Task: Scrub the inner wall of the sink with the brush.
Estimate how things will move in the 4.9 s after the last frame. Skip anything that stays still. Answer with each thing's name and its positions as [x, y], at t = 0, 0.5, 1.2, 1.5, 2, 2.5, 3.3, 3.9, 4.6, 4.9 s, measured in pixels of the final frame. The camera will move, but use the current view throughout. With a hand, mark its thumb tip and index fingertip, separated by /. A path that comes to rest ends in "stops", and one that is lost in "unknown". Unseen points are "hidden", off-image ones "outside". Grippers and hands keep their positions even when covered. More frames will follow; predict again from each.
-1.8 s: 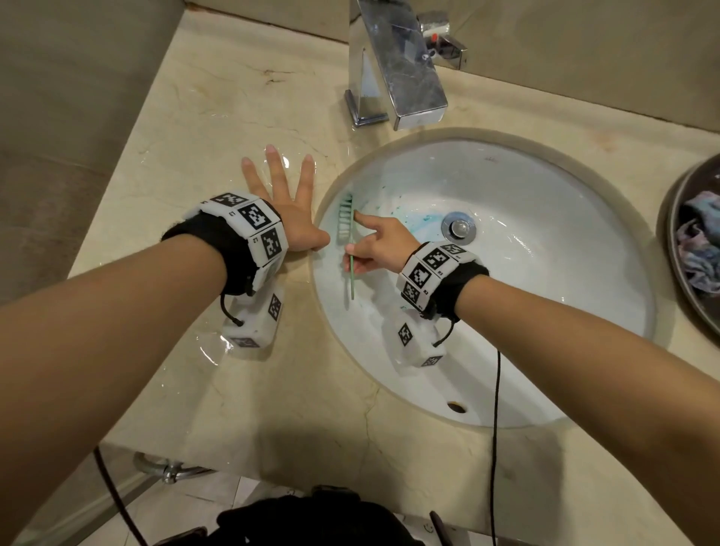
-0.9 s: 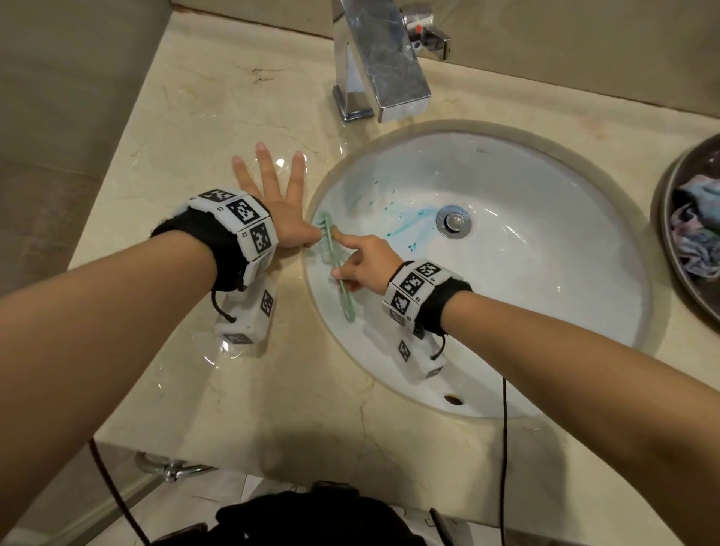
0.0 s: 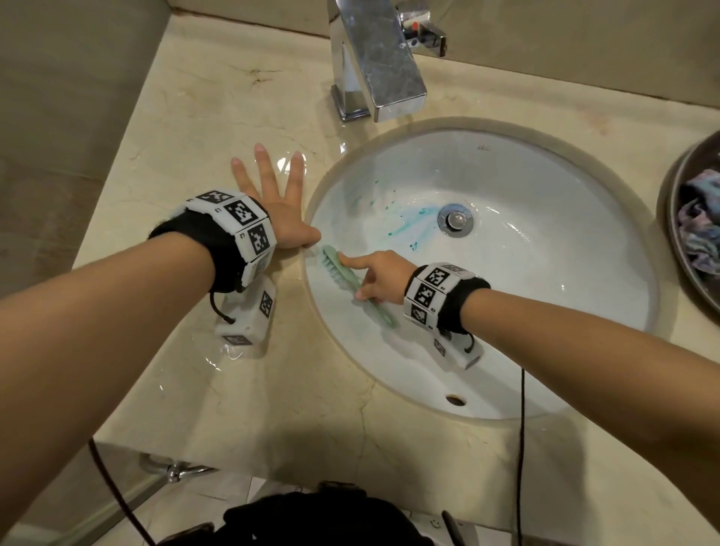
light green scrub brush: [356, 284] [348, 279] [340, 259] [351, 238] [342, 241] [353, 214] [347, 233] [344, 243] [353, 244] [357, 272]
right hand: [353, 296]/[338, 254] [343, 287]/[338, 246] [334, 265]/[342, 229] [344, 243]/[363, 211] [337, 245]/[355, 217] [349, 214]/[359, 204] [343, 231]/[362, 207] [342, 246]/[353, 217] [349, 245]/[362, 216] [350, 281]/[348, 242]

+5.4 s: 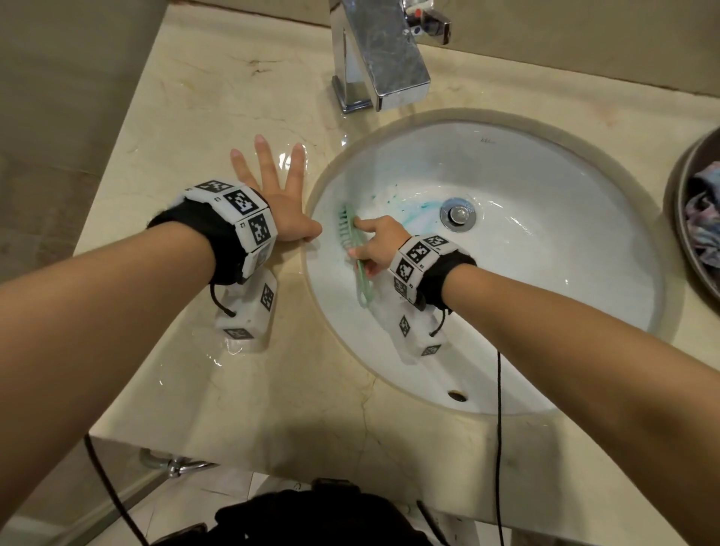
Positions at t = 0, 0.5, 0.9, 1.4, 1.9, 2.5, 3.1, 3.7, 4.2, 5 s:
light green scrub brush: [356, 254] [368, 271] [386, 307] [392, 308] [390, 308] [393, 307] [393, 297] [382, 287] [389, 291] [424, 288]
right hand: [349, 255]/[355, 219] [362, 281]/[354, 240] [382, 316]/[357, 282] [391, 317]/[363, 283] [385, 317]/[357, 281] [387, 318]/[363, 276] [387, 308]/[370, 263] [374, 297]/[367, 251] [384, 302]/[372, 258] [415, 295]/[405, 250]

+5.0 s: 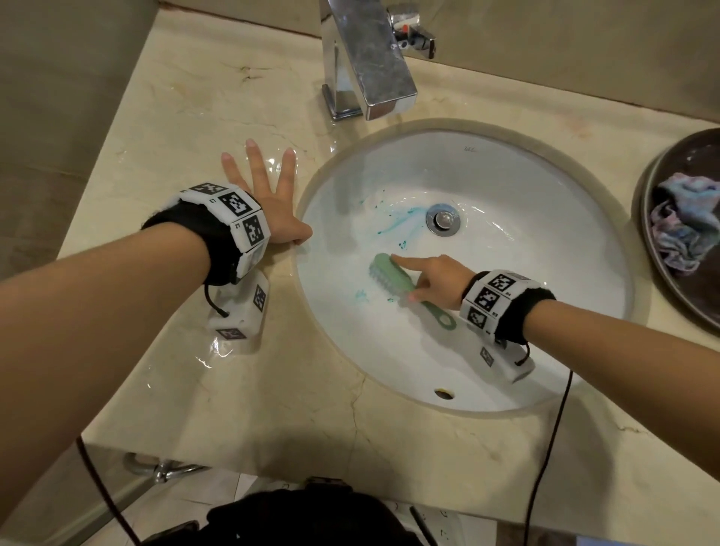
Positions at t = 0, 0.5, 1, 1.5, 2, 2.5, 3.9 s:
light green scrub brush: [411, 290] [410, 308] [406, 309] [402, 303] [415, 279] [403, 274] [384, 257]
right hand: [402, 297]/[392, 254] [403, 314]/[382, 276] [400, 314]/[378, 277] [399, 309]/[374, 272] [415, 278]/[391, 247] [402, 270]/[381, 238] [393, 259]/[377, 223]

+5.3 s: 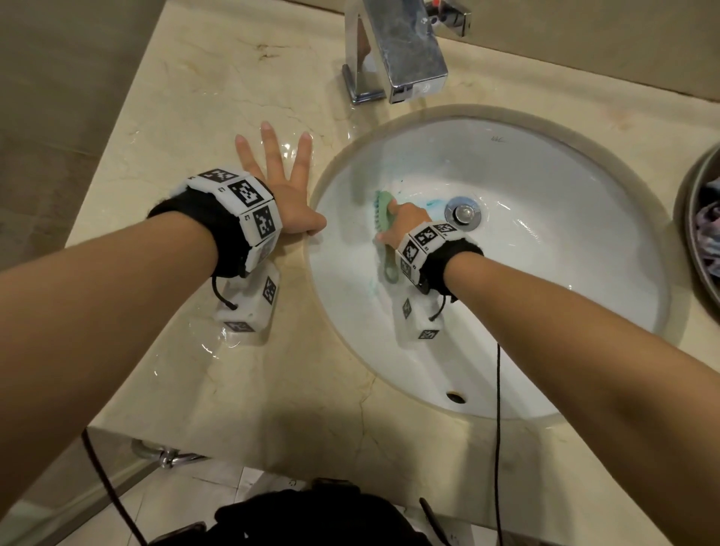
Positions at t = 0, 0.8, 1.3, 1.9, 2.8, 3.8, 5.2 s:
light green scrub brush: [386, 234] [358, 239] [370, 230] [414, 215] [375, 227] [421, 189] [407, 207]
right hand: [380, 235]/[388, 212] [351, 235]/[371, 209] [359, 229]/[380, 198] [426, 215]/[418, 177] [367, 218]/[376, 215] [413, 183]/[418, 193] [397, 198]/[410, 202]

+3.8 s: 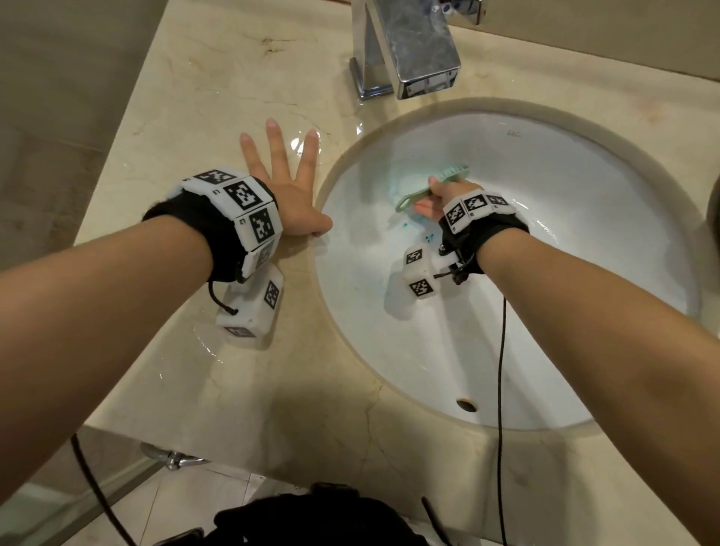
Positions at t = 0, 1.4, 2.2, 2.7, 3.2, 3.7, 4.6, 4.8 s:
light green scrub brush: [432, 187] [418, 205] [404, 220] [405, 224] [406, 233] [423, 219] [439, 213] [458, 210]
right hand: [424, 181]/[429, 191] [407, 196]/[421, 200] [398, 211]/[421, 197] [398, 219]/[424, 180] [395, 231]/[404, 186] [417, 225]/[433, 209] [439, 213]/[448, 226] [460, 206]/[465, 221]

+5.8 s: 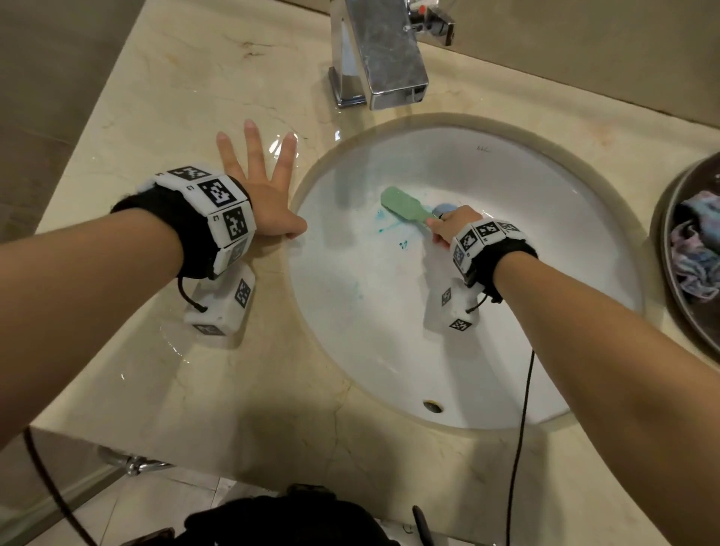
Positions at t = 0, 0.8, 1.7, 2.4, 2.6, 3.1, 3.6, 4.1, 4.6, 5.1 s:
light green scrub brush: [425, 220] [426, 205] [442, 172] [400, 241] [402, 238] [400, 255] [403, 267] [406, 269] [395, 272] [385, 266]
right hand: [430, 218]/[435, 238] [432, 206]/[440, 223] [445, 172]/[453, 191] [402, 239]/[418, 256] [402, 238]/[419, 257] [400, 254]/[419, 274] [402, 267]/[427, 284] [404, 270]/[430, 285] [395, 273]/[421, 285] [382, 265]/[406, 279]

